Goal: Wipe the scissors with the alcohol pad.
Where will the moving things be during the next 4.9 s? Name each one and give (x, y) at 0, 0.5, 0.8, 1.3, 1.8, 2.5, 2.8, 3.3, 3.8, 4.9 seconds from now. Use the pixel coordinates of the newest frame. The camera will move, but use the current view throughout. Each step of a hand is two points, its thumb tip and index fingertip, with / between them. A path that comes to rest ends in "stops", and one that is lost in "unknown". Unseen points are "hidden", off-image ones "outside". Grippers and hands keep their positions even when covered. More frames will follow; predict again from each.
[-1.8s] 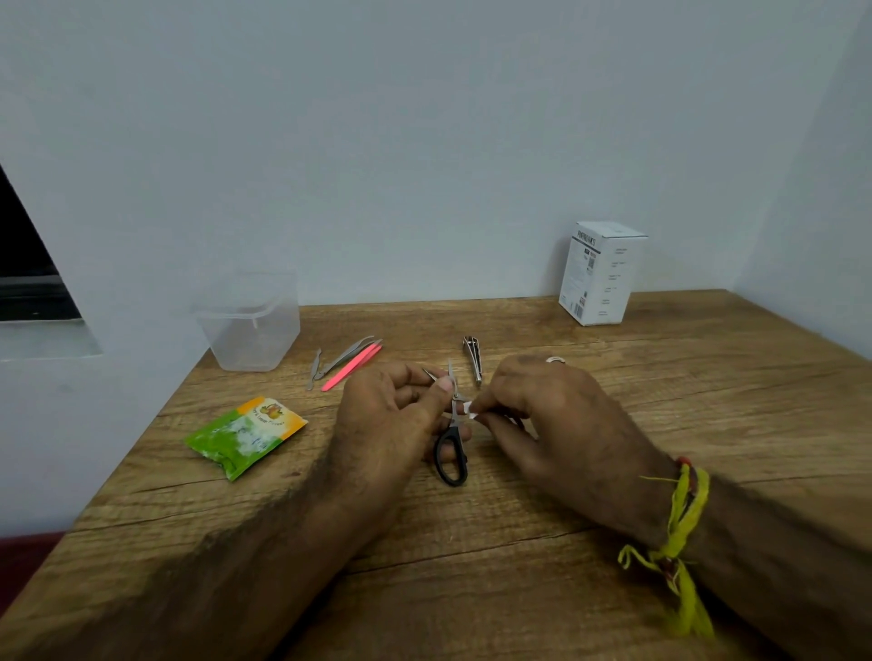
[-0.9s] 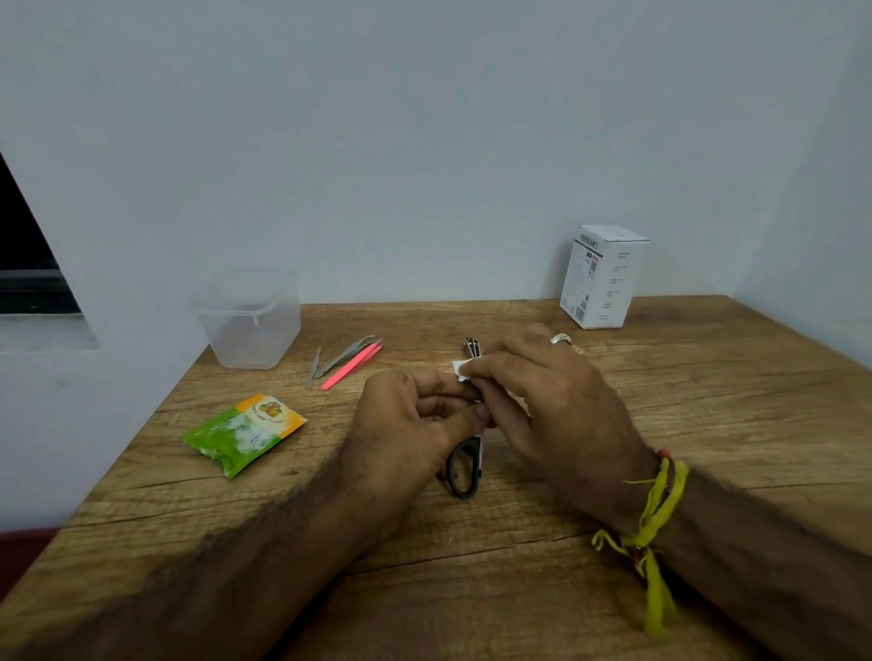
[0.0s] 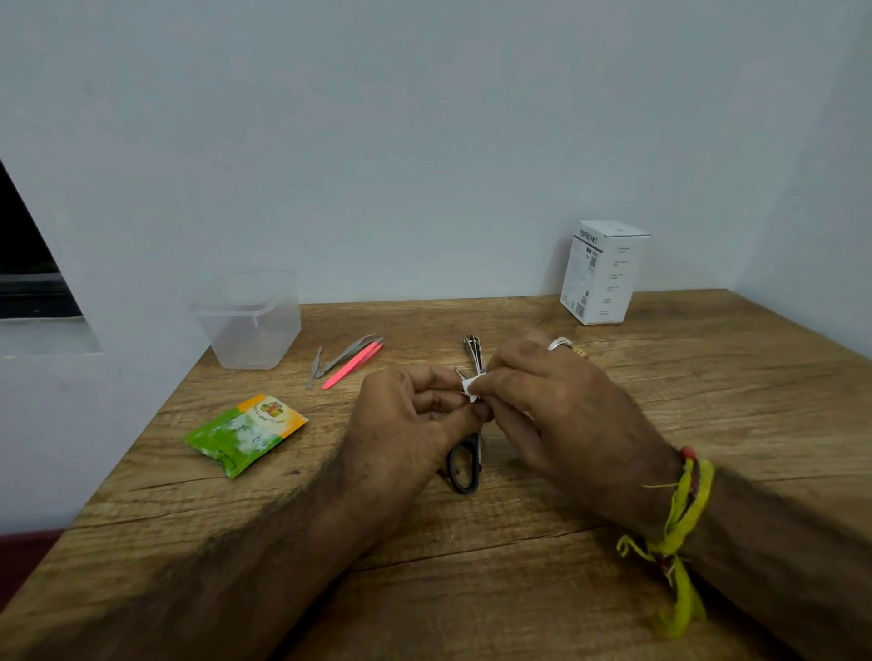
small black-handled scissors: (477, 431) (474, 424) (471, 418) (463, 419) (461, 421) (465, 421) (462, 421) (459, 413) (446, 403) (450, 401)
white alcohol pad: (471, 386) (475, 390) (475, 387) (469, 403) (464, 403) (474, 407) (481, 415) (479, 414) (464, 427) (483, 442)
left hand: (491, 412)/(481, 390) (476, 409)/(475, 384) (457, 379)/(472, 383) (458, 382)/(464, 386) (455, 382)/(463, 387) (454, 383)/(462, 388) (453, 383)/(459, 392) (469, 392)/(455, 386) (452, 386)/(442, 377) (446, 382)/(436, 375)
right hand: (491, 396)/(478, 386) (490, 400)/(481, 399) (490, 406)/(480, 402) (481, 416)/(470, 419) (483, 406)/(470, 402) (486, 418)/(476, 417) (494, 422)/(479, 426) (498, 427)/(481, 426) (488, 434)/(466, 439) (493, 447)/(483, 445)

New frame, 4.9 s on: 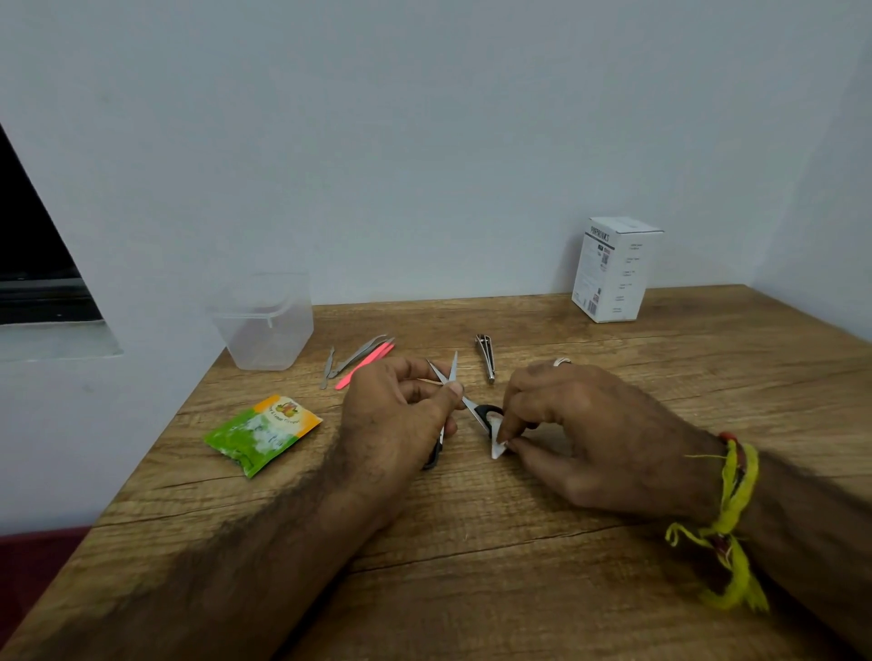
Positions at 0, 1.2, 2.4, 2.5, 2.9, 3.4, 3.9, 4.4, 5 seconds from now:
white alcohol pad: (496, 442) (480, 415) (493, 427) (491, 427) (505, 445) (503, 448) (504, 447) (497, 442) (501, 416)
right hand: (506, 446)/(495, 444) (501, 424)/(489, 426) (507, 440)/(503, 440) (511, 441)/(506, 444) (509, 454)/(506, 453) (501, 454)/(495, 451) (499, 446)/(492, 446) (494, 446)/(486, 442) (499, 411)/(491, 411)

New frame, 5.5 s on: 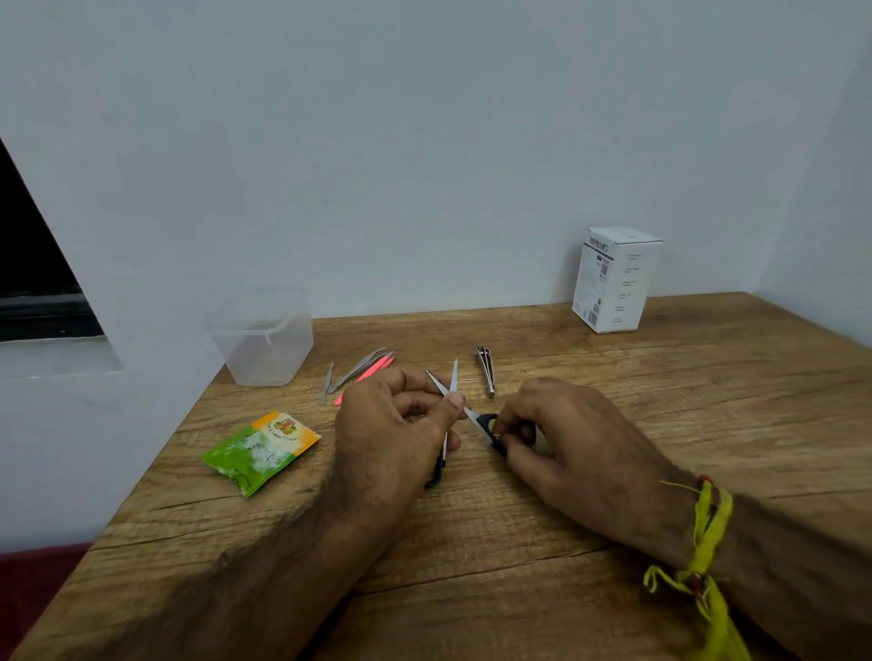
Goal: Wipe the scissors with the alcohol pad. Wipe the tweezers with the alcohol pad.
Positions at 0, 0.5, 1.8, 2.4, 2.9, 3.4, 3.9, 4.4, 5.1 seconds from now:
small black-handled scissors: (462, 409) (454, 403) (467, 399) (441, 380) (398, 349) (248, 277) (254, 315) (265, 368) (242, 344)
white alcohol pad: (496, 435) (496, 400) (489, 407) (491, 386) (461, 332) (429, 340) (432, 338) (444, 333) (459, 322)
left hand: (462, 393)/(452, 390) (451, 385)/(446, 380) (474, 417)/(462, 394) (448, 379)/(443, 375) (412, 365)/(397, 336) (260, 281)/(252, 270) (231, 306)/(244, 302) (260, 308)/(262, 307) (368, 367)/(357, 364)
right hand: (494, 434)/(487, 430) (502, 402)/(499, 402) (495, 402)/(485, 400) (498, 375)/(492, 376) (470, 319)/(467, 321) (438, 339)/(433, 340) (440, 334)/(436, 335) (449, 328)/(449, 329) (464, 319)/(466, 322)

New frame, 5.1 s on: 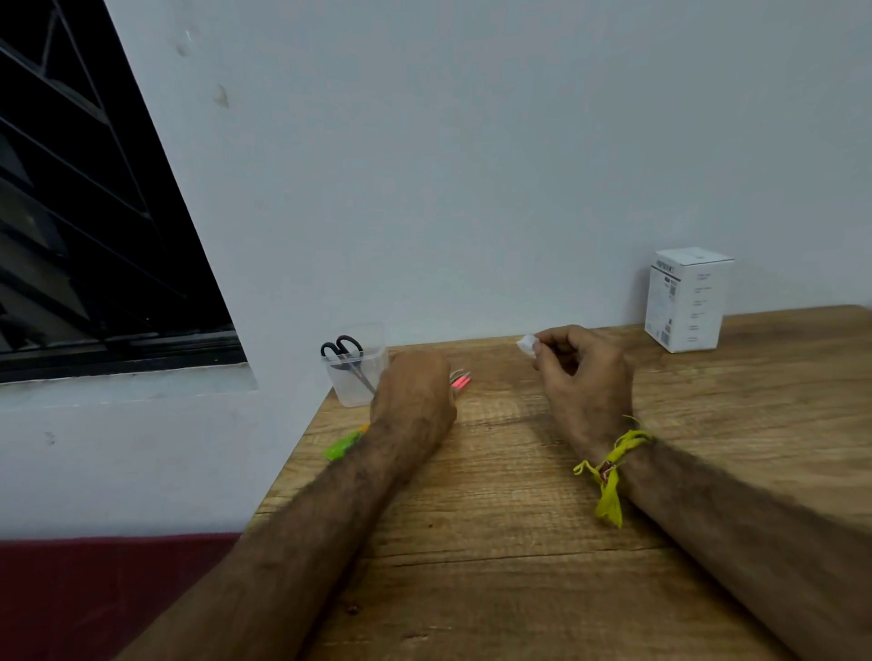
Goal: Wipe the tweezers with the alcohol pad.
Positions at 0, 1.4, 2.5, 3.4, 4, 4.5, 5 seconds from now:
white alcohol pad: (527, 345) (522, 351) (500, 360) (500, 373) (495, 379) (496, 379) (494, 389)
pink tweezers: (459, 384) (499, 392) (504, 396) (502, 400) stops
left hand: (450, 385)/(440, 383) (509, 414)/(505, 389) (516, 423)/(514, 394) (516, 418)/(509, 381) (519, 414)/(511, 379) (524, 433)/(516, 382) (520, 435)/(516, 385)
right hand: (531, 342)/(533, 344) (532, 354)/(528, 350) (521, 363)/(508, 354) (515, 380)/(502, 372) (515, 388)/(507, 377) (516, 389)/(503, 378) (512, 395)/(499, 386)

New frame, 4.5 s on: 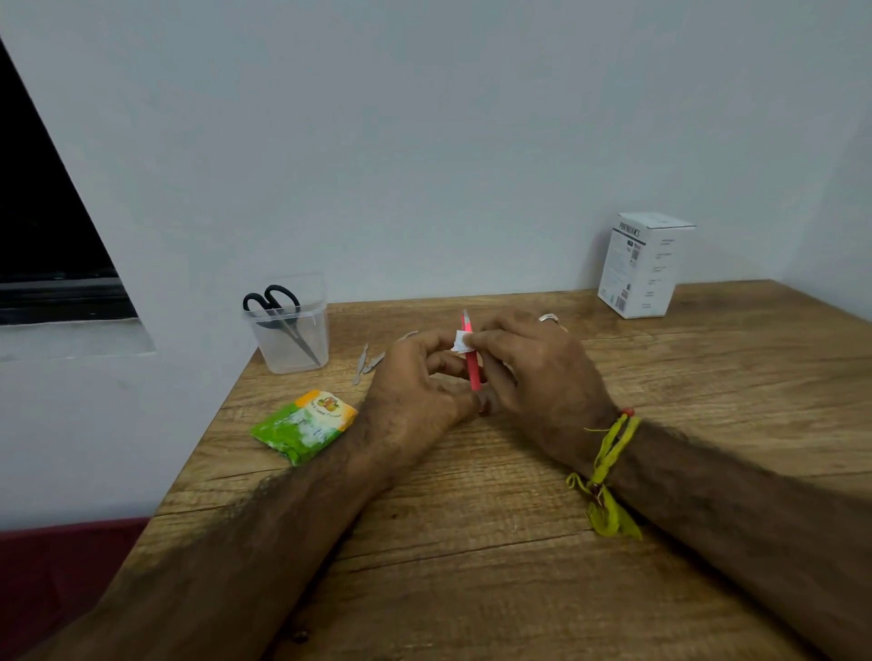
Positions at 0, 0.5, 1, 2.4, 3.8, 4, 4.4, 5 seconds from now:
white alcohol pad: (462, 342) (460, 353) (464, 356) (453, 388) (479, 348) (484, 342) (490, 348) (503, 339)
pink tweezers: (471, 361) (470, 362) (474, 361) (450, 364) (442, 354) (450, 359) (459, 363) (466, 364)
left hand: (496, 403)/(490, 345) (491, 405)/(486, 349) (491, 402)/(486, 344) (445, 349)/(444, 356) (438, 337)/(442, 342) (462, 351)/(457, 349) (468, 359)/(464, 351) (470, 357)/(472, 342)
right hand: (484, 353)/(469, 341) (481, 360)/(465, 349) (483, 365)/(466, 357) (473, 394)/(461, 395) (498, 350)/(483, 342) (493, 348)/(485, 335) (493, 347)/(488, 345) (493, 344)/(507, 325)

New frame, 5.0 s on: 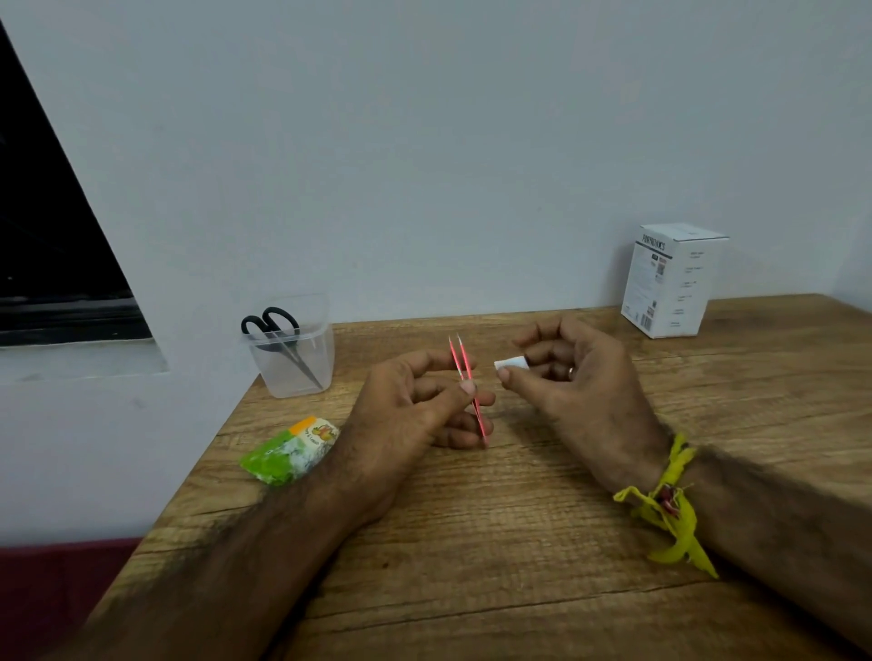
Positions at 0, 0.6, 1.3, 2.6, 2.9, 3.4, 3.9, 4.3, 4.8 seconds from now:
white alcohol pad: (511, 364) (503, 352) (498, 357) (485, 372) (484, 377) (481, 376) (478, 384) (478, 386) (471, 388)
pink tweezers: (470, 391) (487, 405) (495, 408) (487, 410) (486, 409) (486, 408) (486, 409) (485, 408) (478, 406)
left hand: (474, 384)/(477, 368) (482, 387)/(496, 377) (488, 392)/(500, 379) (484, 392)/(489, 377) (482, 392)/(484, 376) (483, 394)/(487, 373) (480, 394)/(485, 377) stops
right hand: (500, 369)/(515, 349) (502, 355)/(505, 342) (496, 364)/(492, 355) (489, 377)/(481, 371) (489, 377)/(479, 373) (489, 373)/(478, 368) (487, 381)/(479, 377) (485, 387)/(477, 380) (480, 389)/(469, 382)

